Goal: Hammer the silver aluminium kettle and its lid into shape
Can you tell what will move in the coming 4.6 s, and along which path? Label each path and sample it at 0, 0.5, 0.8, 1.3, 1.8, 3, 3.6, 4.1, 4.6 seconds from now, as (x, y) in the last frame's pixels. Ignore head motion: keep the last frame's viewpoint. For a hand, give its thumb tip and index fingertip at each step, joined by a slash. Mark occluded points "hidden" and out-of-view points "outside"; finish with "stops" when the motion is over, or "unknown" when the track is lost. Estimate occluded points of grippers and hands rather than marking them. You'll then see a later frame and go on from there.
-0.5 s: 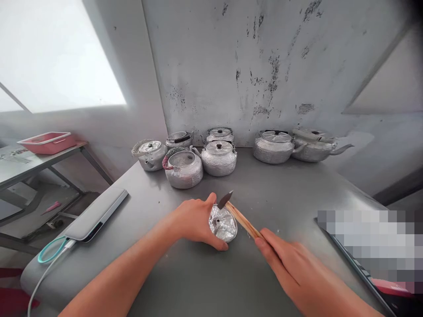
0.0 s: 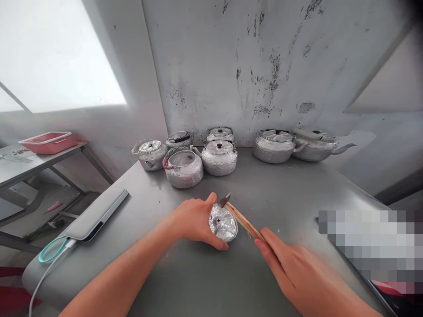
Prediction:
small wooden-handled hammer: (246, 224) (250, 225) (248, 227) (247, 224) (249, 220) (242, 229) (239, 230) (241, 230) (243, 227)
left hand: (229, 253)/(213, 212) (230, 252)/(212, 213) (231, 252)/(212, 213) (231, 251)/(214, 212) (228, 251)/(214, 210) (230, 242)/(213, 210) stops
right hand: (260, 246)/(265, 268) (267, 245)/(271, 268) (265, 246)/(268, 266) (261, 247)/(266, 264) (263, 237)/(272, 261) (248, 239)/(256, 266) (245, 240)/(253, 265) (247, 235)/(255, 264) (248, 236)/(255, 263)

